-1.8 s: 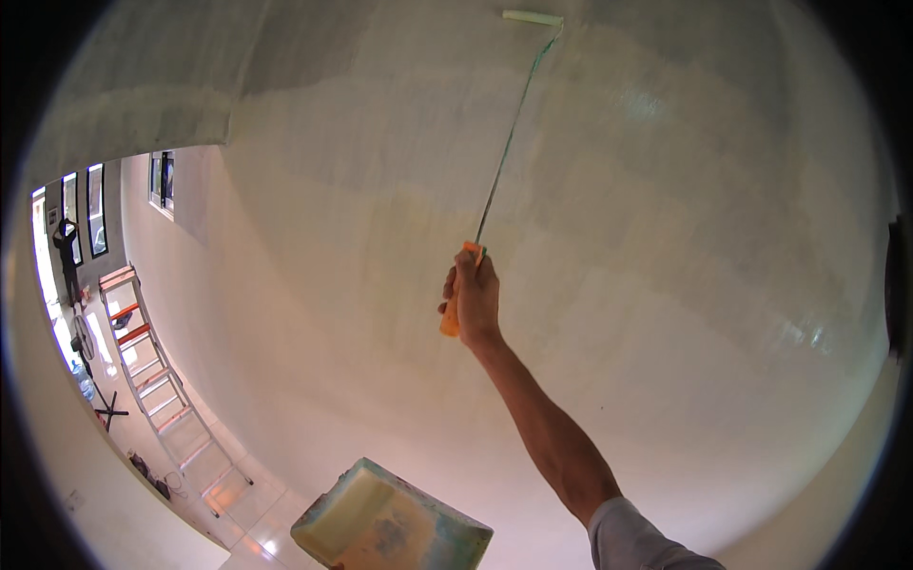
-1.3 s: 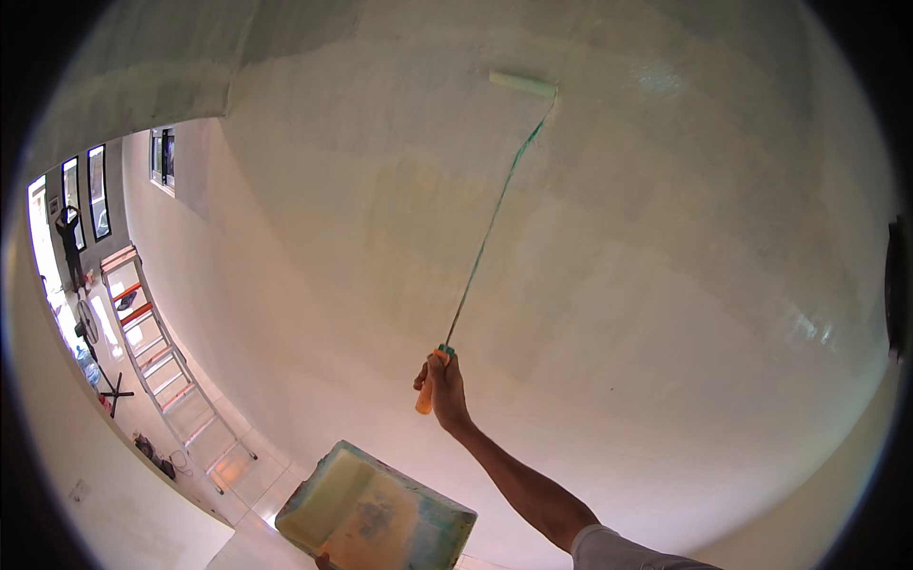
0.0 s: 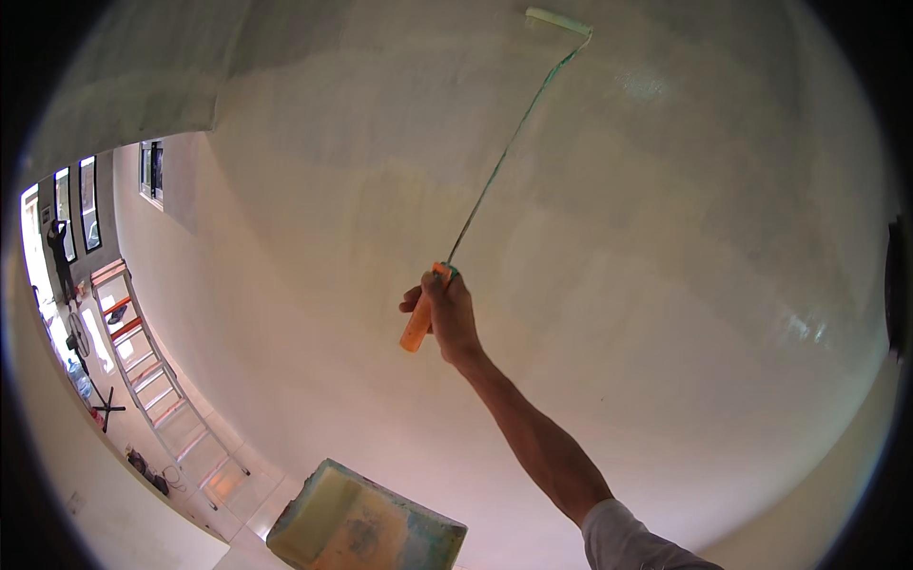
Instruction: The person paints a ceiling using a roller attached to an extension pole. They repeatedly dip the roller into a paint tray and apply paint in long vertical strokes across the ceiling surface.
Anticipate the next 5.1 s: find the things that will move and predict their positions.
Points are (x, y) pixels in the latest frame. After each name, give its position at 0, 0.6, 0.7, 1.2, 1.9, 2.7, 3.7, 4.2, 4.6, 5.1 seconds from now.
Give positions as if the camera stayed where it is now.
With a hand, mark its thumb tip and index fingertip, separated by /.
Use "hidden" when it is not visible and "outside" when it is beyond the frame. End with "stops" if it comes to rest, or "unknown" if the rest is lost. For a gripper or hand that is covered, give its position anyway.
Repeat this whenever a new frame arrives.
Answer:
long paint roller with orange handle: (492, 177) (549, 57) (560, 36) (608, 70) (655, 41) (579, 126) outside (516, 59) (542, 143) (525, 67)
right hand: (430, 274)/(423, 279) (518, 113)/(508, 120) (532, 87)/(523, 98) (597, 144)/(593, 168) (677, 107)/(678, 145) (575, 244)/(567, 272) (544, 22)/(545, 55) (510, 148)/(509, 185) (550, 277)/(543, 295) (535, 177)/(534, 218)

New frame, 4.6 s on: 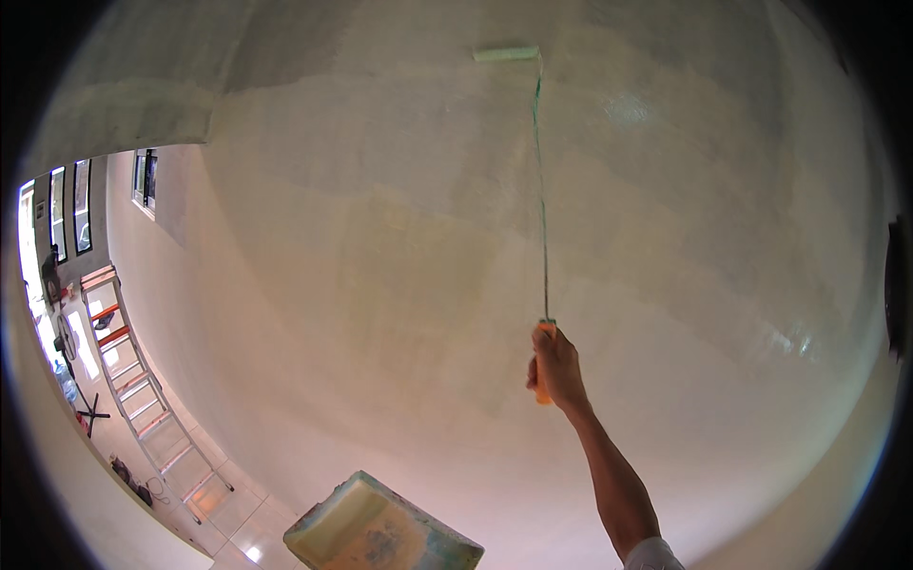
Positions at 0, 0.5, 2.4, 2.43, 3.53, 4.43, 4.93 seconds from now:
long paint roller with orange handle: (544, 221) (540, 169) (507, 284) (510, 291) (511, 292) (544, 396) (532, 320)
right hand: (544, 328)/(537, 341) (540, 261)/(537, 289) (502, 406)/(500, 417) (504, 412)/(502, 422) (530, 414)/(529, 422) (541, 514)/(536, 523) (529, 439)/(524, 450)

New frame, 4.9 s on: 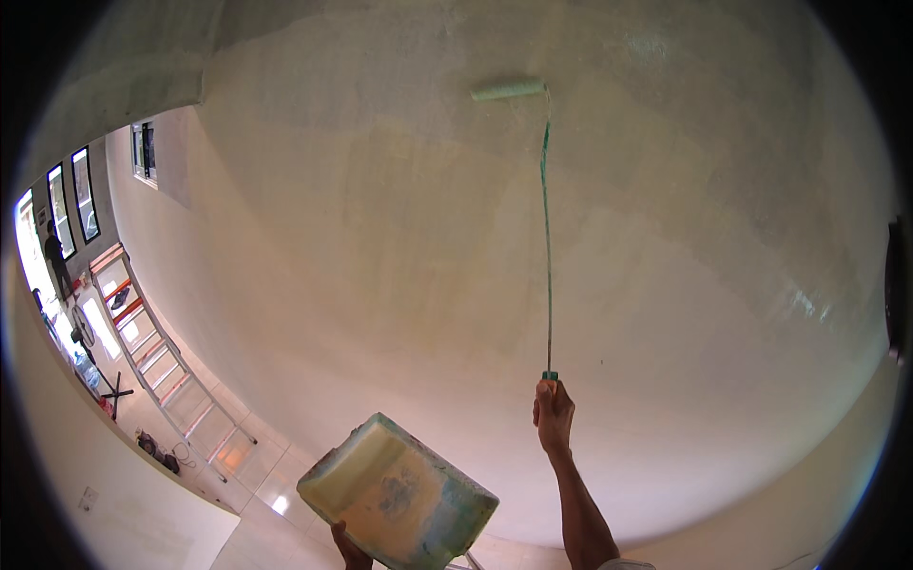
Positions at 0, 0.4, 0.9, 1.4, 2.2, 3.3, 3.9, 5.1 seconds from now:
long paint roller with orange handle: (549, 256) (555, 318) (556, 319) (548, 328) (579, 379) (591, 260) (558, 243) (548, 294)
right hand: (544, 382)/(539, 393) (549, 438)/(546, 446) (552, 439)/(549, 447) (546, 446)/(543, 454) (557, 492)/(548, 504) (591, 396)/(584, 412) (553, 372)/(544, 389) (537, 424)/(534, 435)

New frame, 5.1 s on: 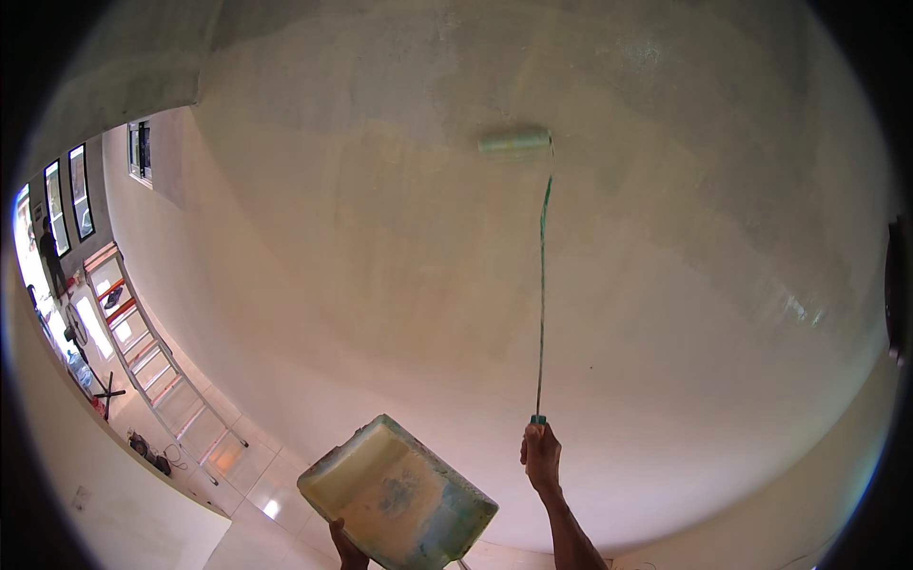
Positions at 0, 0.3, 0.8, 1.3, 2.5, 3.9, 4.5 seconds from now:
long paint roller with orange handle: (542, 299) (532, 217) (511, 172) (517, 304) (550, 122) outside outside
paint-stained tray: (397, 494) (398, 494) (399, 496) (398, 498) (400, 494) (397, 475) (391, 471)
right hand: (531, 423)/(528, 434) (529, 341)/(525, 363) (508, 281)/(505, 312) (511, 426)/(507, 438) (520, 215)/(506, 246) outside/(584, 19) outside/(668, 31)

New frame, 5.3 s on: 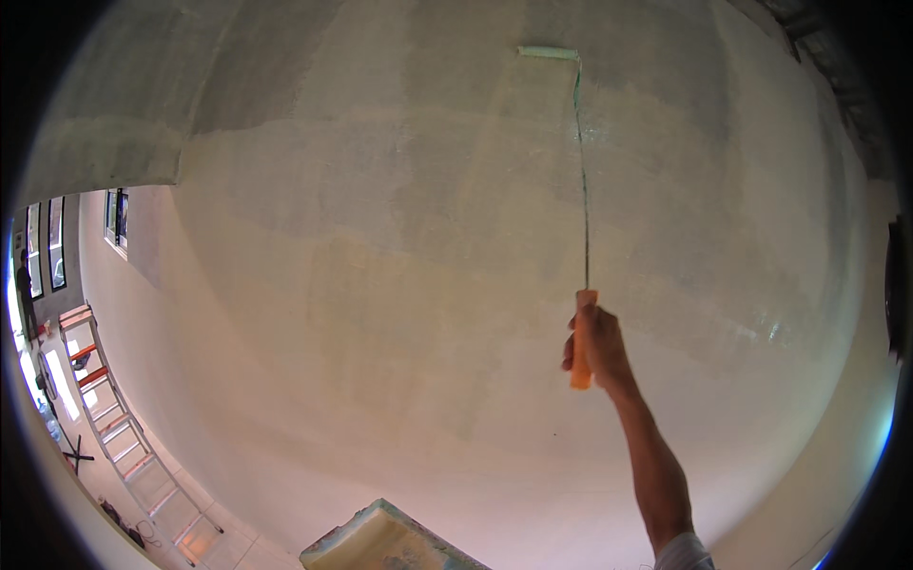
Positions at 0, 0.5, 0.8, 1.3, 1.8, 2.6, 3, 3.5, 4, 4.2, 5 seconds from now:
long paint roller with orange handle: (586, 211) (550, 143) (561, 75) (565, 88) (555, 220) (599, 235) (609, 128) (615, 109) (607, 237) (603, 240) (588, 71)
right hand: (586, 293)/(573, 330) (532, 204)/(519, 242) (551, 111)/(539, 141) (559, 129)/(549, 163) (539, 304)/(525, 334) (591, 320)/(568, 353) (604, 175)/(586, 207) (610, 154)/(597, 190) (601, 322)/(582, 357) (601, 333)/(582, 367) (583, 109)/(571, 138)

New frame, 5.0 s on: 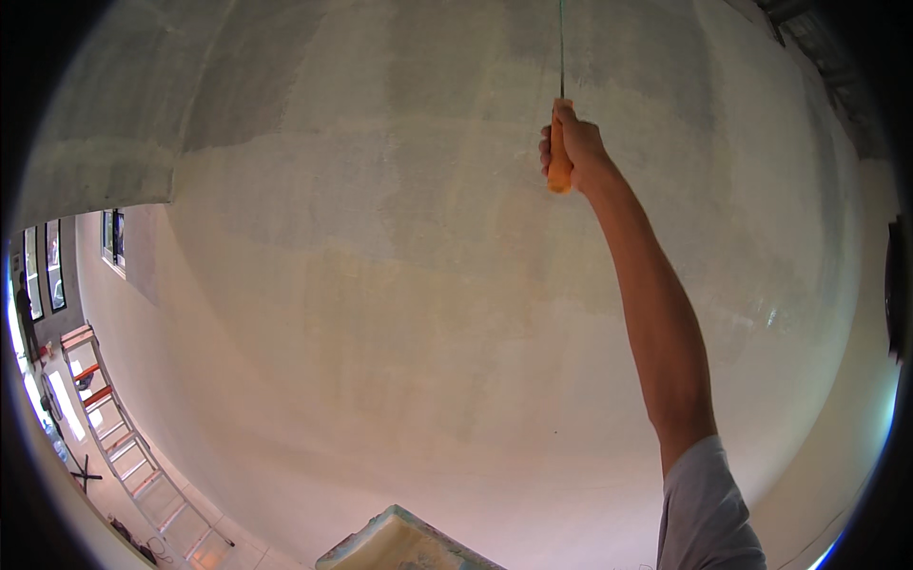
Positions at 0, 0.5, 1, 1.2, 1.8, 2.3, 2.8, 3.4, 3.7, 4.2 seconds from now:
long paint roller with orange handle: (562, 64) (627, 55) (635, 104) (635, 134) (628, 237) (616, 287) (612, 186) (635, 359) (523, 488) outside
paint-stained tray: (404, 556) (404, 556) (413, 557) (413, 560) (417, 565) (417, 564) (421, 553) (424, 553) (436, 564) (452, 562)
left hand: outside outside outside outside outside outside outside outside outside (391, 569)/(400, 562)
right hand: (559, 102)/(549, 131) (628, 90)/(619, 116) (637, 150)/(627, 180) (637, 186)/(625, 218) (627, 321)/(611, 352) (620, 389)/(602, 417) (611, 265)/(596, 293) (597, 505)/(599, 503) outside outside

